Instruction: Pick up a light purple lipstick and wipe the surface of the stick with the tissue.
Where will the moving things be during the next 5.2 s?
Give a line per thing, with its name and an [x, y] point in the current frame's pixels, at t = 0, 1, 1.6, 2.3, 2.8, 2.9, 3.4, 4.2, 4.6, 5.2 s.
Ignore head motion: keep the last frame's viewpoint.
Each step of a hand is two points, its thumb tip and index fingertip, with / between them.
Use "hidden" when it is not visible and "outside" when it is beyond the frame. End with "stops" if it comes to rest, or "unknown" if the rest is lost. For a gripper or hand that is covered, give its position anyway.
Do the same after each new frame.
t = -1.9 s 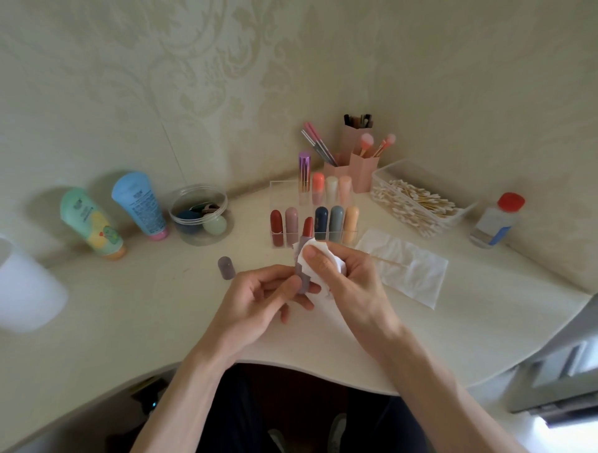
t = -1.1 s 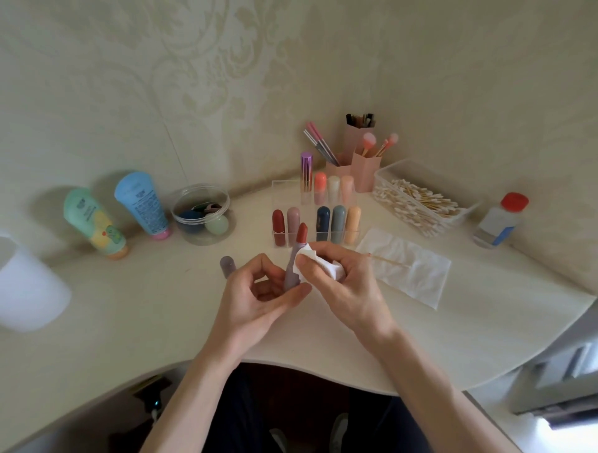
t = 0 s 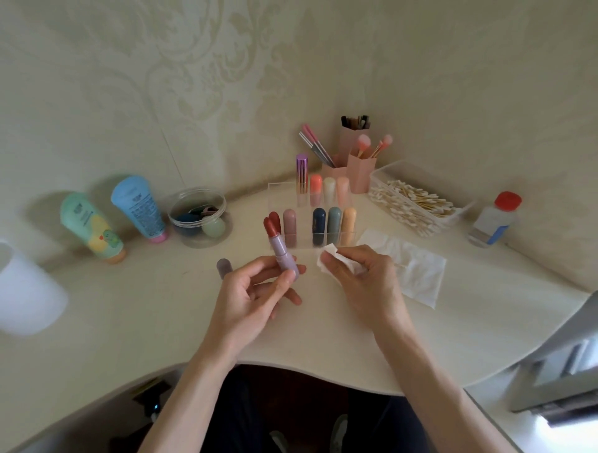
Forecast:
light purple lipstick cap: [224, 267] [224, 267] [224, 267] [224, 267] [222, 267] [223, 268] [270, 271] [271, 271] [276, 275] [268, 275]
crumpled white tissue with red stains: [336, 261] [332, 268] [331, 268] [329, 268] [326, 265] [328, 267] [337, 291] [314, 292] [314, 289] [300, 313]
left hand: [290, 273]/[293, 266] [301, 257]/[289, 261] [303, 256]/[289, 266] [290, 266]/[272, 249] [231, 270]/[224, 257] [232, 271]/[227, 261] [267, 278]/[268, 266] [275, 276]/[276, 264] [280, 285]/[276, 266] [272, 284]/[270, 267]
right hand: [323, 253]/[323, 257] [323, 263]/[325, 258] [323, 263]/[325, 256] [325, 263]/[323, 257] [335, 277]/[318, 255] [342, 274]/[320, 253] [325, 286]/[322, 280] [293, 291]/[292, 271] [294, 289]/[301, 271] [291, 282]/[278, 275]

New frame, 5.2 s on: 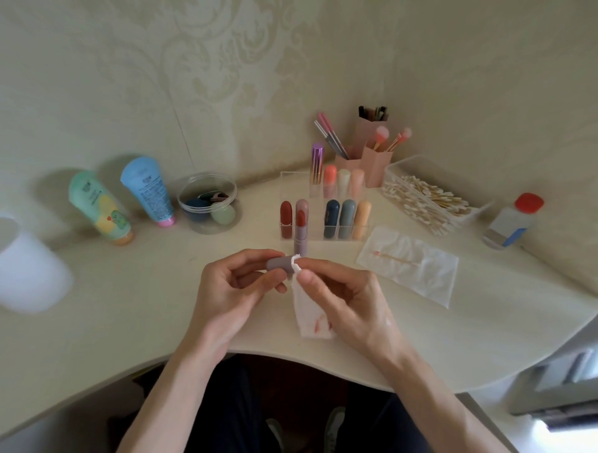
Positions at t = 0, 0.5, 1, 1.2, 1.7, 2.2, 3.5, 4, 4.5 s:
light purple lipstick cap: [281, 265] [291, 272] [292, 270] [293, 268] [299, 265] [298, 267] [316, 257] stops
crumpled white tissue with red stains: [311, 306] [315, 304] [313, 301] [313, 300] [316, 300] [315, 301] [336, 290] stops
left hand: [284, 275]/[282, 257] [296, 281]/[295, 271] [283, 265]/[296, 278] [294, 280]/[296, 263] [290, 270]/[300, 272] [289, 270]/[298, 276] [318, 270]/[316, 260] [311, 262]/[321, 263] [313, 262]/[323, 256]
right hand: [304, 273]/[290, 266] [304, 277]/[296, 276] [303, 280]/[299, 271] [305, 273]/[297, 272] [309, 273]/[302, 273] [308, 275]/[302, 274] [331, 261]/[322, 261] [331, 261]/[324, 259] [330, 259]/[323, 256]

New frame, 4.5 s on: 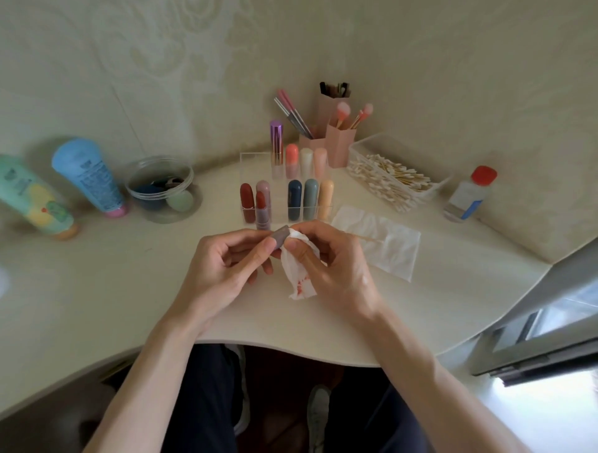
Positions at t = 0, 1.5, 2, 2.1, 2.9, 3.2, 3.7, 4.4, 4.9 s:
light purple lipstick cap: [279, 236] [270, 236] [270, 237] [272, 236] [268, 236] [273, 235] [273, 238] [256, 242] [218, 238]
crumpled white tissue with red stains: [298, 267] [288, 265] [288, 267] [290, 265] [284, 263] [286, 262] [286, 268] [320, 254] [289, 264]
left hand: [274, 244]/[283, 237] [274, 250]/[278, 234] [271, 250]/[268, 235] [274, 248]/[269, 230] [273, 248]/[267, 247] [263, 234]/[272, 253] [267, 244]/[276, 246] [259, 257]/[249, 232] [220, 251]/[211, 234]
right hand: [292, 240]/[285, 238] [287, 243]/[280, 241] [288, 244]/[279, 241] [290, 242]/[280, 239] [286, 242]/[273, 239] [287, 244]/[276, 241] [284, 249]/[277, 242] [314, 227]/[299, 241] [292, 254]/[280, 234]

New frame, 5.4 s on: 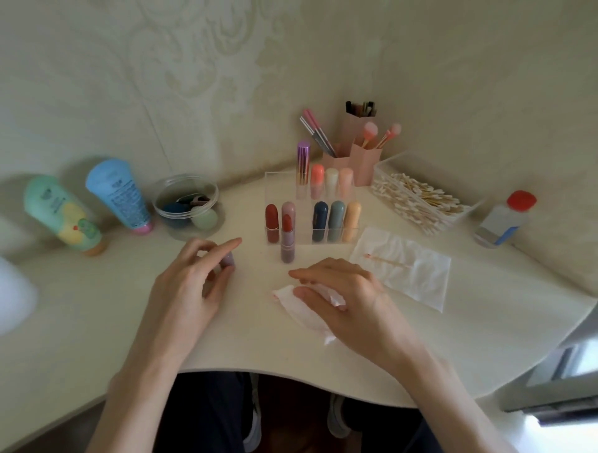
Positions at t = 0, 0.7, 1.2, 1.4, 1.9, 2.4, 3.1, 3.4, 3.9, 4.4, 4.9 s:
light purple lipstick with red tip: [288, 240] [291, 238] [292, 234] [281, 228] [291, 227] [295, 232] [304, 240] stops
lipstick-stained cotton swab: [388, 262] [388, 262] [391, 258] [390, 242] [305, 242] [311, 247] [319, 253] stops
left hand: [227, 272]/[240, 241] [296, 258]/[284, 240] [298, 251]/[289, 249] [294, 250]/[287, 251] [299, 260]/[304, 251] [306, 263]/[311, 252] [296, 260]/[300, 243] [297, 259]/[305, 241] [295, 261]/[307, 233] [294, 262]/[298, 246] [298, 267]/[302, 239]
right hand: [302, 284]/[295, 271] [394, 255]/[388, 246] [394, 260]/[391, 258] [384, 243]/[379, 244] [318, 244]/[309, 239] [311, 253]/[303, 242] [315, 257]/[307, 247] stops

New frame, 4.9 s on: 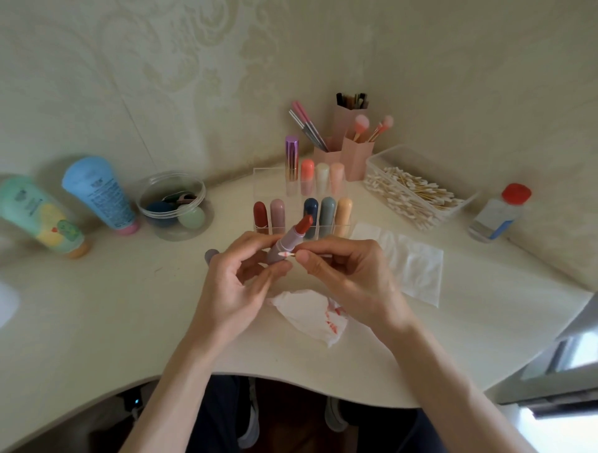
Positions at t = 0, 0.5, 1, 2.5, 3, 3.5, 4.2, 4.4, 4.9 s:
lipstick-stained cotton swab: [304, 254] [308, 252] [305, 250] [303, 256] [306, 256] [333, 235] [343, 233] stops
left hand: [287, 266]/[291, 238] [291, 266]/[292, 240] [284, 260]/[279, 239] [285, 267]/[286, 244] [279, 263]/[292, 245] [285, 265]/[282, 250] [301, 252]/[291, 237] [302, 253]/[290, 234] [291, 254]/[282, 235]
right hand: [306, 253]/[297, 248] [309, 253]/[300, 250] [307, 252]/[298, 247] [305, 256]/[295, 250] [309, 257]/[301, 252] [331, 240]/[326, 236] [342, 235]/[336, 230] [341, 235]/[336, 230] [346, 231]/[341, 228]

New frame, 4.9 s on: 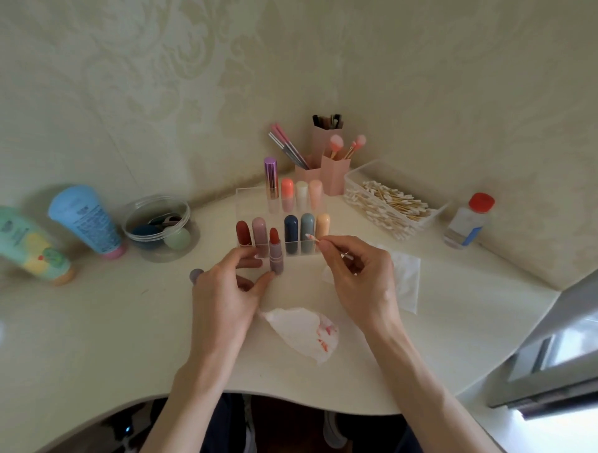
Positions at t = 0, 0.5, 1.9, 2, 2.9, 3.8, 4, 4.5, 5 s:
light purple lipstick cap: [196, 276] [195, 276] [240, 278] [241, 277] [245, 281] [240, 273] [234, 265] [235, 266] [214, 266]
lipstick-stained cotton swab: [325, 244] [303, 242] [260, 288] [261, 288] [267, 280] [305, 270] [356, 258] [361, 265] [361, 265]
left hand: [274, 270]/[265, 252] [207, 279]/[199, 273] [234, 283]/[237, 266] [235, 283]/[238, 266] [241, 288]/[245, 268] [234, 277]/[240, 264] [228, 270]/[234, 261] [235, 275]/[240, 257] [226, 271]/[230, 269]
right hand: [325, 245]/[319, 243] [322, 248]/[307, 237] [278, 279]/[274, 281] [278, 279]/[274, 282] [280, 274]/[280, 276] [310, 266]/[305, 269] [357, 256]/[352, 255] [345, 256]/[343, 244] [261, 267]/[269, 257]

